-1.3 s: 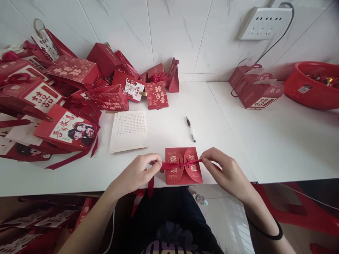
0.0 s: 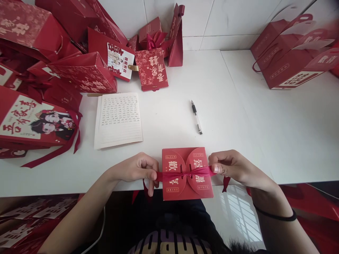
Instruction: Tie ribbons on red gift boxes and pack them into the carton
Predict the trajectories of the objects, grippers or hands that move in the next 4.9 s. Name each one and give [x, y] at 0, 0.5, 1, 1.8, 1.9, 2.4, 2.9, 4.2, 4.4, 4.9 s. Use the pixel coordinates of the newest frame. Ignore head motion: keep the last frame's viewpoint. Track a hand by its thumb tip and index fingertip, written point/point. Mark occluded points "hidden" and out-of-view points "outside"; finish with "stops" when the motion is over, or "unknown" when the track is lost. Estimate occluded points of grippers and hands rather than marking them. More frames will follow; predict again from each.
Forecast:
red gift box with ribbon: [186, 174] [188, 176] [168, 178] [172, 179] [173, 179] [173, 180] [173, 180] [164, 173] stops
left hand: [161, 176]/[151, 183] [157, 175]/[150, 185] [133, 190]/[123, 202] [133, 187]/[131, 197] [133, 187]/[131, 196] [134, 187]/[131, 197] [136, 186]/[134, 196] [118, 206]/[108, 226] [111, 203]/[130, 191] [121, 213]/[117, 216]
right hand: [210, 165]/[222, 175] [210, 164]/[220, 174] [183, 172]/[190, 182] [185, 176]/[187, 182] [185, 175]/[187, 182] [184, 176]/[189, 182] [182, 176]/[187, 182] [150, 197]/[151, 192] [150, 189]/[150, 187] [152, 183]/[153, 180]

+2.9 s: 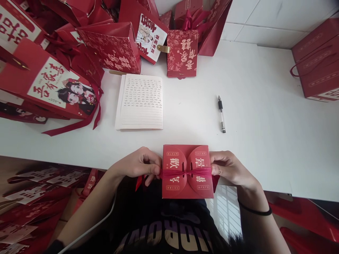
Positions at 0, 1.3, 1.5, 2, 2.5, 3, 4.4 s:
red gift box with ribbon: [187, 171] [184, 191] [183, 187] [183, 186] [184, 190] [184, 190] [184, 178]
left hand: [163, 171]/[155, 180] [154, 186]/[139, 204] [146, 182]/[160, 174] [153, 194]/[149, 196] [168, 190]/[170, 188] [197, 172]/[199, 178] [180, 176]/[182, 173]
right hand: [210, 169]/[210, 176] [198, 184]/[188, 179] [192, 176]/[185, 174] [188, 170]/[187, 168] [190, 170]/[187, 160] [188, 173]/[190, 170] [188, 174]/[192, 175]

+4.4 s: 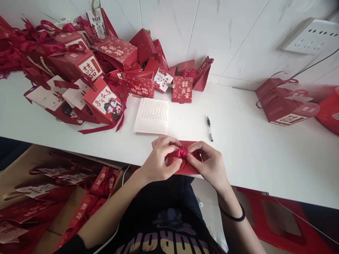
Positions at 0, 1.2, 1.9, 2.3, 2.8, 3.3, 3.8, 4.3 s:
left hand: [180, 158]/[182, 157] [182, 149]/[180, 163] [176, 147]/[174, 163] [171, 154]/[173, 157] [172, 164]/[171, 169] [174, 156]/[171, 162] [173, 152]/[168, 162] [170, 150]/[164, 160]
right hand: [186, 153]/[188, 154] [195, 159]/[192, 160] [200, 157]/[191, 157] [209, 162]/[200, 160] [189, 161]/[198, 175] [191, 160]/[198, 171] [191, 162]/[201, 173] [194, 159]/[206, 170]

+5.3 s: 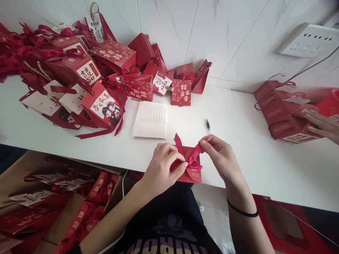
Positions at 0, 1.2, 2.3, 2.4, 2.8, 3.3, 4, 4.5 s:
red gift box with ribbon: [186, 165] [186, 164] [183, 164] [183, 164] [184, 164] [183, 164] [181, 158] [183, 157]
left hand: [184, 161]/[184, 162] [183, 159]/[184, 154] [169, 161]/[161, 169] [170, 162]/[162, 170] [171, 158]/[160, 168] [170, 158]/[160, 168] [169, 151]/[165, 140] [178, 169]/[177, 153]
right hand: [201, 141]/[202, 149] [195, 163]/[202, 175] [200, 161]/[206, 173] [198, 161]/[206, 173] [196, 162]/[205, 173] [199, 160]/[207, 171] [180, 185]/[179, 194] [198, 165]/[201, 164]

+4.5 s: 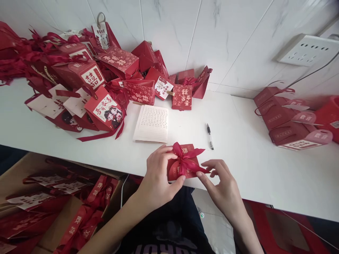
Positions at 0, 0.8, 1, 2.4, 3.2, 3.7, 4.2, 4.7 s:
red gift box with ribbon: [183, 162] [176, 162] [176, 162] [175, 166] [174, 167] [173, 168] [172, 168] [170, 170]
left hand: [179, 174]/[178, 158] [159, 151]/[161, 147] [158, 154]/[158, 155] [166, 154]/[166, 158] [164, 156]/[162, 158] [160, 160]/[162, 164] [160, 161]/[157, 165] [156, 167]/[158, 165]
right hand: [199, 170]/[202, 169] [178, 186]/[179, 198] [181, 184]/[181, 197] [186, 184]/[187, 197] [185, 186]/[186, 198] [185, 187]/[186, 200] [184, 188]/[186, 201] [183, 190]/[184, 202]

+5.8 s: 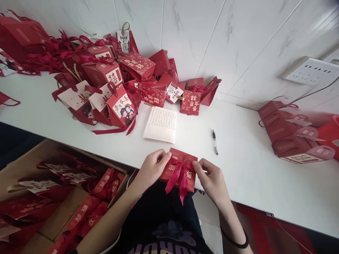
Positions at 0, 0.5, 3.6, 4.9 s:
red gift box with ribbon: [180, 170] [180, 170] outside hidden
black and clear pen: [215, 142] [215, 142] hidden [225, 137]
right hand: [192, 160]/[199, 175] [182, 192]/[196, 153] unknown

